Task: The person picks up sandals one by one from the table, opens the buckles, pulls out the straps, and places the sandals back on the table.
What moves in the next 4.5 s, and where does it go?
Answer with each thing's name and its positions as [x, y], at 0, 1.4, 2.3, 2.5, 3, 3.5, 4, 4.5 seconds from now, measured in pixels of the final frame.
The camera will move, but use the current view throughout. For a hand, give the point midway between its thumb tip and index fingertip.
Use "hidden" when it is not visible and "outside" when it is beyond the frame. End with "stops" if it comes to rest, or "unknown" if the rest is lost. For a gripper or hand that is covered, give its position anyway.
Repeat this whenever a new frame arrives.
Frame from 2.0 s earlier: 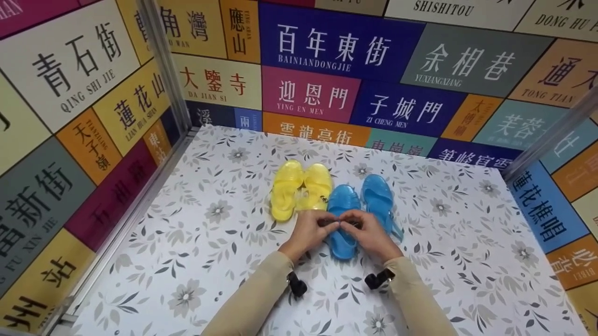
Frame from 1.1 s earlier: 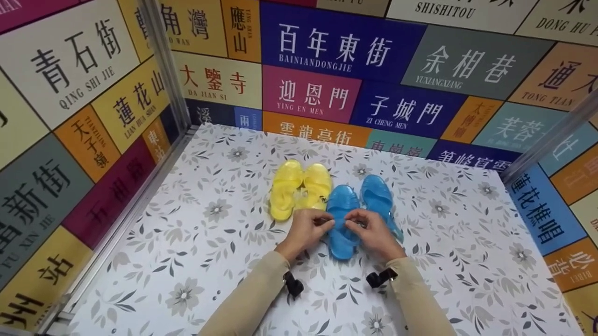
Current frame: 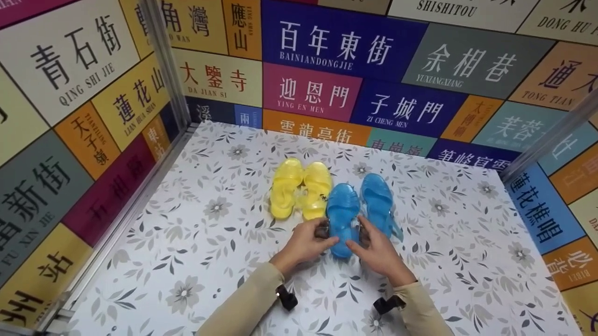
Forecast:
blue jelly sandal: [342, 219] [346, 203] [346, 195] stops
left hand: [341, 226] [344, 219] [346, 210] [347, 211] [347, 213] [342, 231] [373, 232] [378, 223]
right hand: [358, 223] [357, 219] [356, 210] [354, 209] [358, 211] [361, 219] [393, 220] [394, 221]

